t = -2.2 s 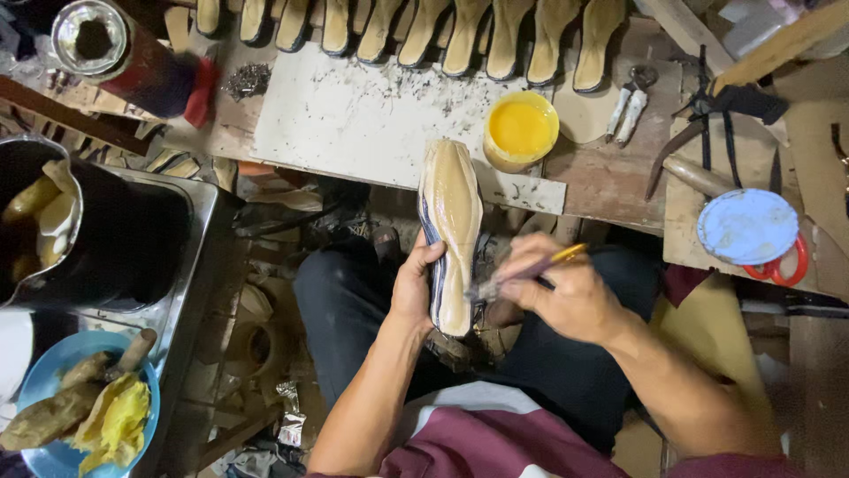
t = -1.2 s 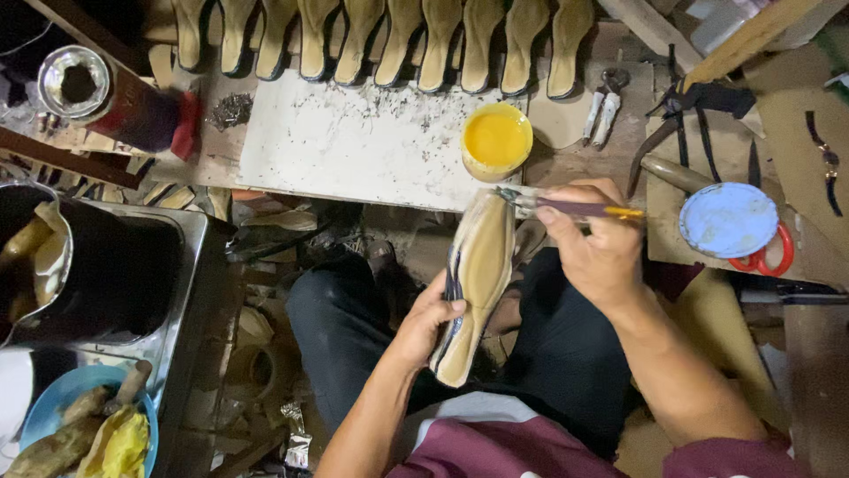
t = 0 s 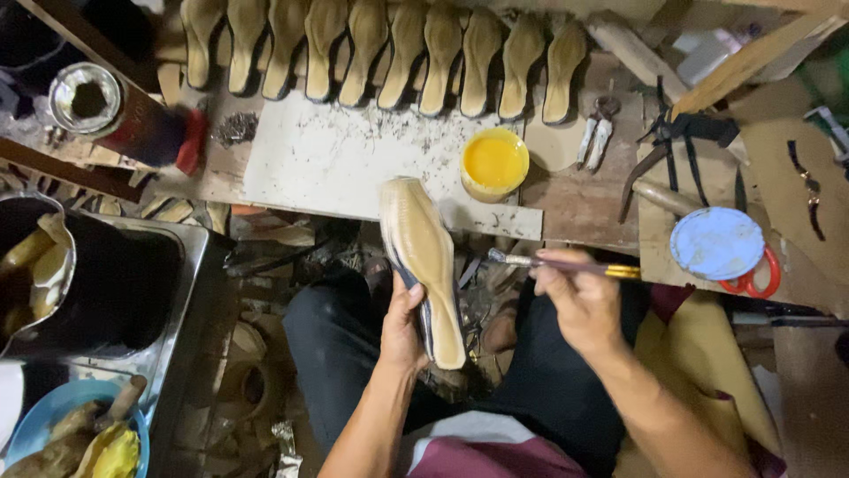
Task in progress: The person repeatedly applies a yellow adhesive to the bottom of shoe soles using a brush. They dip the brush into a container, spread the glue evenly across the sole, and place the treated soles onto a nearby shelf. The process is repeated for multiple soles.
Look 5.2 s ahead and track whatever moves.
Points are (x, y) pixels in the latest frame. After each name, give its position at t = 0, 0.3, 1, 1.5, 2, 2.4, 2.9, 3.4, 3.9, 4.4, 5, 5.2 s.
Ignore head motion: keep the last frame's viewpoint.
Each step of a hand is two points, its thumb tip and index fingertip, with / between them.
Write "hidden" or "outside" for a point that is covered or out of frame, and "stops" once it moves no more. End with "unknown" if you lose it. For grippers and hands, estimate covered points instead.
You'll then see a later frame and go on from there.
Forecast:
purple-handled glue brush: (564, 266) (510, 296) (825, 54) outside outside (608, 114) (514, 139) (529, 167) (508, 209) (467, 294) (514, 141) (534, 131)
tan shoe sole with dark edging: (424, 271) (425, 252) outside outside hidden hidden hidden hidden hidden hidden hidden hidden
tan shoe sole with dark edging: hidden hidden (403, 267) (402, 282) (406, 282) (409, 279) (427, 288) (442, 288) (458, 296) (445, 284) (438, 292) (432, 295)
left hand: (419, 292)/(416, 246) (428, 274)/(400, 232) (403, 281)/(406, 245) (403, 294)/(405, 258) (402, 292)/(410, 261) (402, 287)/(414, 258) (417, 300)/(430, 267) (436, 306)/(449, 268) (453, 315)/(461, 265) (415, 282)/(446, 258) (425, 304)/(440, 265) (416, 307)/(434, 268)
right hand: (540, 271)/(539, 255) (498, 321)/(505, 279) (734, 85)/(833, 24) outside outside (579, 118)/(580, 101) (500, 150)/(510, 151) (518, 166)/(508, 168) (480, 222)/(484, 210) (459, 317)/(461, 305) (501, 156)/(513, 147) (517, 151)/(526, 145)

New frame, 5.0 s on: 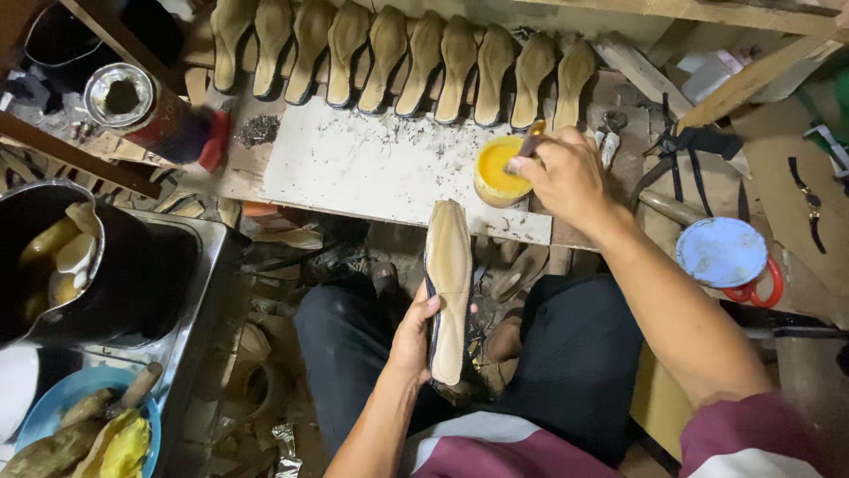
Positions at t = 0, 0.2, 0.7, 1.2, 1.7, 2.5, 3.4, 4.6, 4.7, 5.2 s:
purple-handled glue brush: (527, 149) (546, 139) (550, 157) (536, 212) (500, 279) (544, 160) (477, 280) (505, 331) (520, 317) (491, 294)
tan shoe sole with dark edging: (448, 292) (443, 294) (450, 299) (462, 303) (452, 289) (434, 279) (432, 258) (416, 247) (416, 243) (439, 248)
left hand: (436, 302)/(451, 266) (428, 305)/(445, 269) (430, 309)/(450, 273) (439, 314)/(461, 279) (435, 298)/(456, 260) (424, 287)/(434, 248) (424, 269)/(427, 231) (406, 259)/(416, 227) (408, 261)/(412, 225) (432, 268)/(433, 228)
right hand: (514, 162)/(526, 155) (529, 158)/(538, 153) (533, 177)/(532, 173) (511, 220)/(515, 206) (486, 300)/(486, 292) (527, 178)/(526, 175) (464, 292)/(464, 283) (486, 349)/(484, 330) (489, 333)/(490, 315) (469, 309)/(470, 288)

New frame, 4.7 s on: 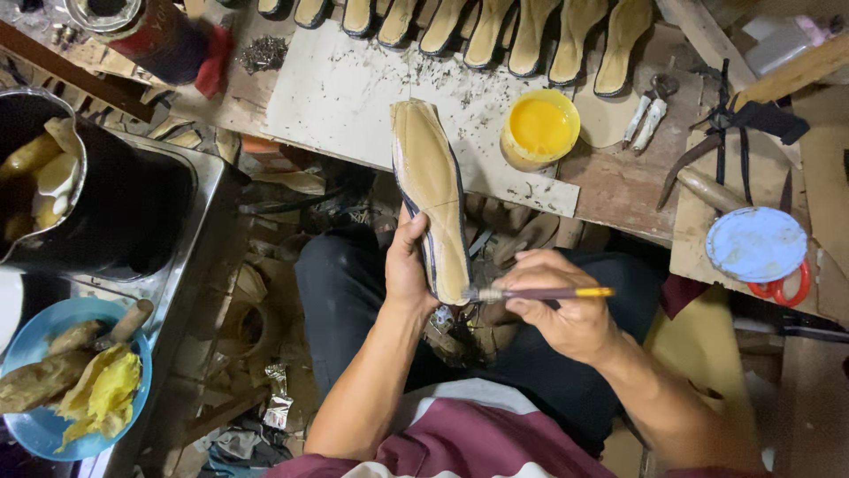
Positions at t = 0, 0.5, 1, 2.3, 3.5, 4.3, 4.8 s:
purple-handled glue brush: (537, 293) (509, 266) (528, 270) outside (603, 124) (576, 136) (546, 173)
tan shoe sole with dark edging: (431, 202) (456, 210) (433, 205) outside outside hidden hidden
tan shoe sole with dark edging: hidden hidden hidden (425, 229) (429, 241) (450, 250) (470, 264)
left hand: (421, 220)/(427, 181) (446, 231)/(450, 186) (429, 223)/(417, 182) (408, 241)/(419, 205) (418, 246)/(422, 196) (447, 260)/(453, 202) (463, 277)/(471, 207)
right hand: (502, 307)/(505, 289) (483, 279)/(488, 257) (515, 272)/(518, 243) outside (589, 127)/(586, 119) (564, 132)/(551, 128) (514, 182)/(519, 171)

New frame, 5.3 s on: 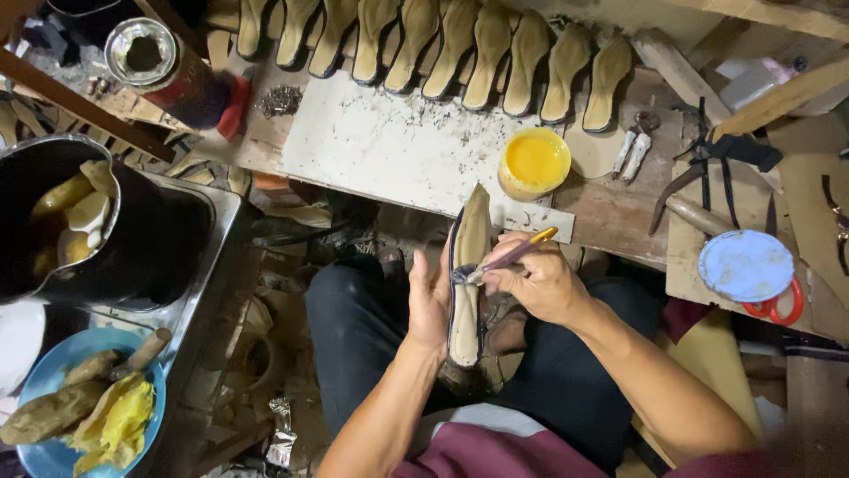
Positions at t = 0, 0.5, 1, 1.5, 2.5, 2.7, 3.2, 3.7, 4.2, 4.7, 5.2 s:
purple-handled glue brush: (504, 258) (525, 254) (559, 144) (566, 184) (503, 259) (507, 260) (507, 276) (503, 327) (535, 325) (504, 344) (524, 318)
tan shoe sole with dark edging: (468, 275) (454, 269) (445, 279) (467, 288) (463, 269) (460, 263) (462, 253) (455, 249) (456, 240) (466, 244) (468, 241)
left hand: (415, 249)/(469, 226) (429, 261)/(439, 222) (422, 272)/(439, 237) (439, 283)/(465, 246) (440, 263)/(460, 225) (434, 257)/(456, 230) (444, 259)/(455, 221) (439, 253)/(446, 218) (436, 254)/(443, 212) (446, 259)/(456, 218) (443, 256)/(457, 215)
right hand: (487, 277)/(486, 268) (508, 275)/(507, 266) (549, 155)/(559, 151) (545, 200)/(541, 191) (492, 271)/(491, 265) (494, 278)/(492, 272) (490, 289)/(489, 277) (497, 340)/(495, 318) (507, 342)/(509, 321) (489, 349)/(487, 328) (499, 328)/(497, 309)

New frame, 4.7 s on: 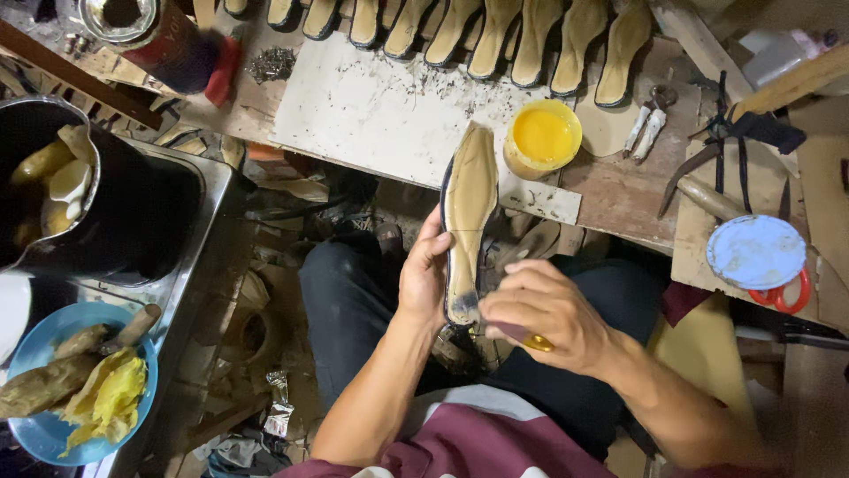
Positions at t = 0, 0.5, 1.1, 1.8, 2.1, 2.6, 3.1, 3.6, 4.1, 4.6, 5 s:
purple-handled glue brush: (504, 328) (526, 302) (603, 166) (581, 136) (608, 145) (525, 232) (531, 247) (587, 263) (572, 265) (647, 263) outside
tan shoe sole with dark edging: (467, 223) (470, 221) (443, 228) (445, 232) (454, 235) (463, 238) (470, 226) (431, 203) (483, 199) (541, 186) outside
left hand: (446, 239)/(457, 195) (443, 235)/(459, 193) (417, 224)/(433, 203) (437, 236)/(442, 217) (444, 262)/(446, 225) (456, 273)/(454, 227) (462, 266)/(458, 216) (436, 244)/(418, 200) (488, 244)/(466, 194) (505, 251)/(492, 189) (477, 280)/(480, 263)
right hand: (488, 333)/(487, 312) (499, 312)/(498, 292) (576, 181)/(579, 173) (564, 139)/(575, 135) (582, 159)/(588, 162) (510, 244)/(510, 237) (516, 258)/(516, 248) (565, 268)/(567, 248) (544, 286)/(575, 241) (611, 276)/(649, 232) outside

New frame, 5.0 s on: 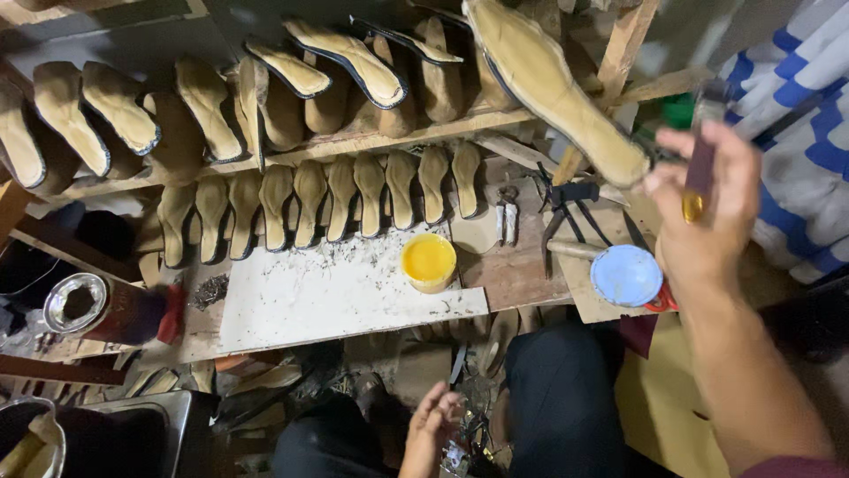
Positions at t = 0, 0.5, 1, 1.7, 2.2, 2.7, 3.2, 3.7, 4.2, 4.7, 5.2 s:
purple-handled glue brush: (700, 157) (670, 51) (628, 47) (555, 270) (530, 373) (526, 376) (522, 380) (521, 376) (521, 377) (520, 385) (519, 374)
tan shoe sole with dark edging: (448, 16) (448, 16) (448, 16) (448, 16) (448, 16) (520, 19) (485, 12) (481, 17) (473, 18) (470, 22) hidden
tan shoe sole with dark edging: (557, 90) (545, 36) (533, 28) (550, 24) stops
left hand: (442, 396)/(444, 378) (466, 403)/(462, 390) (470, 402)/(466, 384) (441, 270)/(440, 248) (461, 137)/(450, 124) (460, 122)/(455, 117) (475, 103)/(471, 103) (511, 57)/(516, 55) (516, 65)/(509, 52) (489, 137)/(500, 123) (401, 299)/(403, 299)
right hand: (652, 181)/(701, 136) (628, 86)/(669, 30) (591, 66)/(629, 14) (546, 276)/(552, 252) (529, 367)/(527, 346) (530, 366)/(520, 346) (529, 368)/(518, 344) (523, 366)/(510, 343) (520, 366)/(510, 344) (528, 367)/(516, 347) (510, 380)/(509, 359)

